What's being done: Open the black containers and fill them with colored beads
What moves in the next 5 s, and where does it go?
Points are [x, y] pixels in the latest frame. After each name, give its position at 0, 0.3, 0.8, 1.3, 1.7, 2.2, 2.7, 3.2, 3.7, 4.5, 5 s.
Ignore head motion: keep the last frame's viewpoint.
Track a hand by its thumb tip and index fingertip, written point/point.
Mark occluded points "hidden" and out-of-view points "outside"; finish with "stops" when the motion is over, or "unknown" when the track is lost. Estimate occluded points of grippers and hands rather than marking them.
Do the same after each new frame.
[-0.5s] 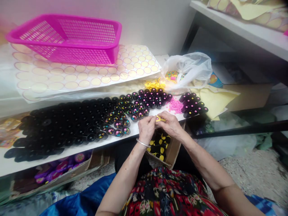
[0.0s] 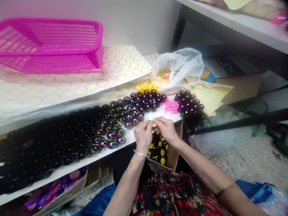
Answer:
black round container with beads: [154, 128] [155, 128] [154, 127] [154, 126] [155, 127] [158, 139] [166, 150] [164, 150] [164, 152] hidden hidden
yellow lid with tab: [154, 125] [155, 125] [154, 125] [154, 124] [155, 124] [160, 136] [169, 149] [167, 150] [168, 152] hidden hidden
left hand: [153, 122]/[154, 125] [153, 121]/[154, 122] [153, 119]/[153, 121] [153, 119]/[153, 122] [155, 121]/[155, 122] [169, 142]/[163, 134] [167, 152]/[171, 148] [165, 152]/[167, 144] [167, 154]/[171, 147] [142, 119]/[141, 115] [147, 121]/[149, 117]
right hand: [155, 120]/[152, 123] [155, 120]/[152, 123] [154, 120]/[152, 122] [153, 118]/[152, 122] [154, 118]/[152, 122] [177, 137]/[170, 126] [169, 163]/[158, 142] [169, 152]/[157, 139] [168, 155]/[159, 143] [164, 119]/[163, 120] [154, 87]/[152, 87]

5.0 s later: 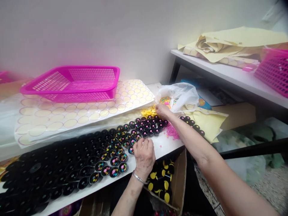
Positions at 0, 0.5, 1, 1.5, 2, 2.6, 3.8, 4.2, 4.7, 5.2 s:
black round container with beads: hidden hidden [151, 144] [153, 146] [152, 146] [155, 150] [157, 149] [156, 148] [156, 149] [159, 153]
yellow lid with tab: hidden [165, 115] [157, 148] [153, 142] [152, 141] [155, 145] [156, 145] [156, 145] [156, 146] [158, 148]
left hand: [151, 146]/[153, 142] [153, 146]/[155, 141] [158, 151]/[157, 147] [151, 150]/[151, 147] [149, 145]/[153, 145] [153, 147]/[156, 148] [155, 143]/[157, 146] unknown
right hand: [158, 112]/[156, 112] [164, 114]/[164, 114] [160, 154]/[158, 152] [152, 145]/[151, 140] [153, 145]/[150, 141] [156, 149]/[154, 143] [156, 141]/[155, 143] [155, 140]/[155, 142] [155, 140]/[155, 142] [161, 145]/[163, 146]

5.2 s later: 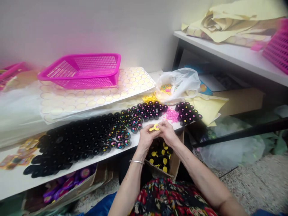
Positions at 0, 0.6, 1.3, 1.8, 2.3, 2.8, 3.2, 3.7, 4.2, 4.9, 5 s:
black round container with beads: [156, 131] [161, 142] [162, 155] [162, 157] hidden hidden hidden hidden hidden hidden hidden
yellow lid with tab: [156, 127] [163, 139] [165, 154] [165, 157] hidden hidden hidden hidden hidden hidden hidden
yellow lid with tab: hidden hidden hidden hidden hidden hidden hidden [168, 89] [153, 136] [152, 125] [152, 126]
left hand: [161, 131]/[157, 126] [164, 142]/[164, 137] [163, 158]/[168, 156] [163, 160]/[171, 156] [141, 133]/[137, 127] [140, 127]/[138, 124] [142, 128]/[142, 124] [152, 128]/[153, 126] [153, 134]/[150, 134] [151, 124]/[151, 123] [151, 124]/[150, 123]
right hand: [157, 125]/[160, 126] [166, 132]/[164, 137] [167, 160]/[158, 152] [166, 162]/[159, 152] [158, 149]/[157, 146] [167, 93]/[166, 92] [166, 93]/[166, 92] [170, 86]/[171, 88] [154, 139]/[149, 135] [151, 128]/[150, 126] [151, 128]/[150, 126]

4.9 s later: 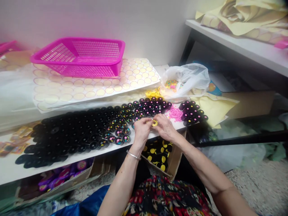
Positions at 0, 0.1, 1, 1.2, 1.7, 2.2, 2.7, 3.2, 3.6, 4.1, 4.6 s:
black round container with beads: [154, 126] [154, 126] [154, 127] [154, 126] [154, 126] [155, 134] [159, 146] [157, 151] [159, 160] [162, 161] [161, 163]
yellow lid with tab: [155, 123] [155, 123] [154, 124] [154, 123] [154, 123] [156, 131] [161, 143] [158, 148] [160, 156] [165, 159] [164, 162]
left hand: [153, 121]/[153, 120] [153, 121]/[153, 121] [153, 121]/[153, 121] [153, 119]/[154, 122] [153, 118]/[149, 118] [160, 135]/[156, 127] [167, 148]/[163, 139] [163, 155]/[162, 144] [164, 167]/[164, 151] [169, 168]/[171, 158] [168, 168]/[169, 164]
right hand: [154, 126]/[153, 123] [154, 126]/[153, 123] [156, 118]/[153, 121] [155, 118]/[153, 122] [155, 119]/[156, 124] [160, 130]/[162, 129] [161, 141]/[159, 140] [159, 152]/[156, 145] [164, 143]/[152, 150] [166, 167]/[155, 153] [162, 169]/[154, 156]

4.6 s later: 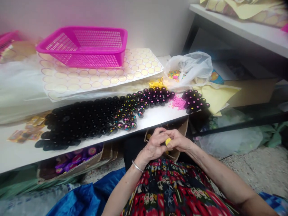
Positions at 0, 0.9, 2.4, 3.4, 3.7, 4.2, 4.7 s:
black round container with beads: hidden hidden [153, 112] [159, 111] [159, 112] stops
yellow lid with tab: hidden hidden hidden [164, 97] [162, 124] [159, 111] [160, 111]
left hand: [172, 147]/[173, 144] [173, 148]/[175, 142] [152, 114]/[153, 108] [159, 115]/[156, 110] [162, 120]/[162, 122] [153, 113]/[153, 113] [158, 110]/[159, 111]
right hand: [167, 147]/[159, 138] [169, 145]/[162, 136] [173, 82]/[170, 83] [164, 96]/[165, 95] [161, 128]/[161, 125] [158, 114]/[160, 114] [158, 113]/[158, 113]

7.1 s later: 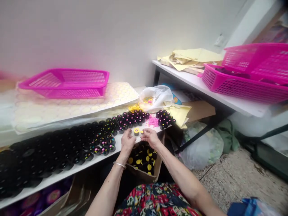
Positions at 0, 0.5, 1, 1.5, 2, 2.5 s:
black round container with beads: [136, 133] [138, 137] [147, 150] [147, 154] hidden hidden
yellow lid with tab: [137, 130] [138, 135] [149, 148] [149, 151] [149, 154] [148, 152]
left hand: [135, 135]/[133, 129] [143, 138]/[140, 133] [150, 149]/[151, 147] [151, 154]/[151, 151] [149, 157]/[150, 159] [130, 147]/[135, 141]
right hand: [143, 130]/[143, 131] [146, 137]/[145, 132] [148, 156]/[142, 144] [147, 156]/[144, 150] [146, 157]/[145, 154] [143, 155]/[147, 154]

